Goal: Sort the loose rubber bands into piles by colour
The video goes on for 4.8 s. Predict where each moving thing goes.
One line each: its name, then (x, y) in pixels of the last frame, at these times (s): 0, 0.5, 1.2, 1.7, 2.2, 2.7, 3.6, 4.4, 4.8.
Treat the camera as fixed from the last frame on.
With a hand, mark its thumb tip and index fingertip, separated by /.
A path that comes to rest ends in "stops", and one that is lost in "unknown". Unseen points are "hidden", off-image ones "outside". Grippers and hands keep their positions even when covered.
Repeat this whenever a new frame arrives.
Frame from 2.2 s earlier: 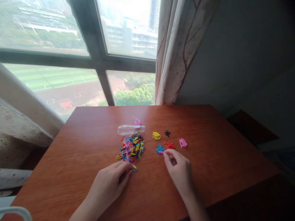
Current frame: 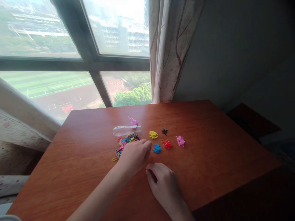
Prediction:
pink rubber band: hidden (128, 166) (128, 166) (129, 167) (132, 169) (134, 165) (165, 147) (179, 145) (178, 144)
yellow rubber band: (131, 168) (131, 168) (131, 168) (131, 168) (134, 170) (136, 168) (132, 167) (134, 168) (148, 141)
left hand: (148, 148)/(148, 152) (122, 169)/(125, 169) (123, 171)/(127, 170) (125, 171)/(127, 172) (125, 173)/(129, 173) (129, 172)/(131, 169) (128, 173)/(129, 173) (128, 171)/(131, 172) (144, 142)/(142, 145)
right hand: (151, 171)/(148, 174) (150, 170)/(147, 173) (144, 169)/(141, 171) (143, 168)/(140, 171) (142, 169)/(139, 171) (141, 168)/(138, 170) (169, 151)/(167, 152) (181, 150)/(180, 150) (148, 166)/(145, 168)

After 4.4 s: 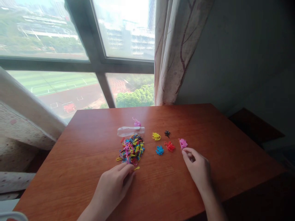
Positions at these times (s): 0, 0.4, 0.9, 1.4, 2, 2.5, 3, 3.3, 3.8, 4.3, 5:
yellow rubber band: (137, 168) (151, 142) hidden hidden hidden hidden hidden hidden hidden hidden hidden
blue rubber band: hidden hidden hidden hidden hidden hidden (139, 162) (139, 163) (138, 163) (138, 164) (154, 155)
left hand: (131, 171)/(134, 172) (148, 142)/(145, 146) (153, 135)/(152, 135) (137, 145)/(138, 146) (130, 169)/(132, 170) (130, 169)/(134, 169) (130, 169)/(132, 171) stops
right hand: (184, 152)/(182, 152) (151, 167)/(148, 168) (151, 170)/(146, 170) (150, 170)/(146, 171) (146, 168)/(143, 169) (142, 163)/(140, 162) (143, 166)/(140, 165) (144, 165)/(142, 169) (142, 166)/(139, 166) (141, 166)/(139, 168) (158, 158)/(155, 158)

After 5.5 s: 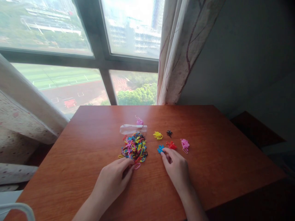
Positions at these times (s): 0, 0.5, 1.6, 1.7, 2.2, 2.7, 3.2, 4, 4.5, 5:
pink rubber band: (137, 166) (138, 166) (168, 136) (169, 138) (169, 138) (168, 138) (191, 145) (185, 147) hidden hidden
left hand: (132, 167)/(133, 169) (135, 168)/(133, 171) (163, 149)/(164, 151) (159, 147)/(160, 150) (138, 164)/(142, 166) (133, 169)/(137, 171) (134, 169)/(138, 172) (133, 168)/(137, 169) (134, 167)/(137, 169) (135, 167)/(139, 165)
right hand: (164, 153)/(162, 152) (149, 168)/(146, 171) (152, 170)/(148, 172) (150, 169)/(147, 173) (170, 145)/(168, 146) (168, 137)/(168, 141) (194, 147)/(193, 149) (185, 151)/(183, 151) (150, 161)/(147, 162) (148, 162)/(144, 161)

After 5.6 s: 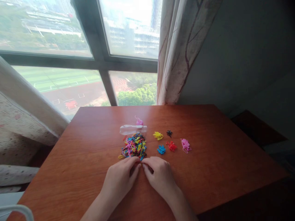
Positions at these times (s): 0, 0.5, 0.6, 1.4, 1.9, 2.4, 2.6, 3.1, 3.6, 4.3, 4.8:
blue rubber band: (142, 159) (142, 160) (143, 159) (160, 147) hidden hidden hidden hidden hidden hidden hidden
black rubber band: hidden hidden hidden hidden (146, 160) (146, 158) (145, 159) (142, 165) (148, 159) (171, 134) (169, 134)
left hand: (138, 165)/(140, 163) (139, 162)/(140, 161) (139, 162)/(140, 161) (155, 148)/(155, 152) (149, 147)/(149, 150) (134, 166)/(137, 167) (135, 167)/(138, 166) (134, 167)/(139, 162) (133, 166)/(136, 167) stops
right hand: (146, 165)/(141, 165) (148, 163)/(143, 164) (148, 163)/(143, 164) (150, 168)/(147, 173) (150, 166)/(145, 167) (151, 161)/(147, 160) (150, 162)/(148, 163) (147, 167)/(144, 169) (154, 160)/(152, 161) (175, 135)/(174, 137) (172, 137)/(170, 139)

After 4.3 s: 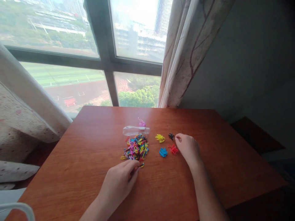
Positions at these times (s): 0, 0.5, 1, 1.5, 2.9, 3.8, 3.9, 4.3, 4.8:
yellow rubber band: (142, 166) (142, 166) (142, 166) (142, 166) (145, 154) (158, 137) hidden hidden hidden
black rubber band: hidden hidden (142, 165) (142, 165) (143, 168) (144, 168) (145, 168) (174, 143) (173, 137)
left hand: (136, 168)/(139, 170) (136, 168)/(139, 170) (136, 169)/(139, 170) (136, 168)/(139, 169) (142, 155)/(144, 157) (155, 139)/(154, 142) (153, 140)/(152, 144) (144, 159)/(146, 162) (138, 171)/(141, 175)
right hand: (177, 138)/(176, 140) (174, 140)/(172, 142) (154, 164)/(150, 165) (153, 166)/(148, 167) (149, 171)/(147, 173) (151, 170)/(147, 172) (152, 169)/(148, 171) (177, 145)/(174, 145) (179, 138)/(177, 139)

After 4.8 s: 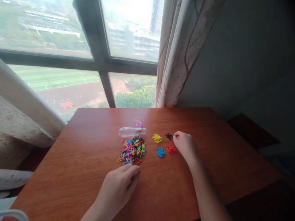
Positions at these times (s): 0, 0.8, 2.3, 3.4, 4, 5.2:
blue rubber band: hidden hidden hidden (130, 166) (139, 162) hidden
left hand: (135, 173)/(138, 176) (125, 165)/(128, 165) (123, 167)/(126, 168) (124, 167)/(127, 168) (134, 163)/(135, 164) (126, 162)/(128, 162)
right hand: (176, 137)/(175, 139) (164, 148)/(161, 151) (151, 165)/(147, 168) (151, 167)/(147, 169) (151, 170)/(147, 173) (150, 170)/(147, 172)

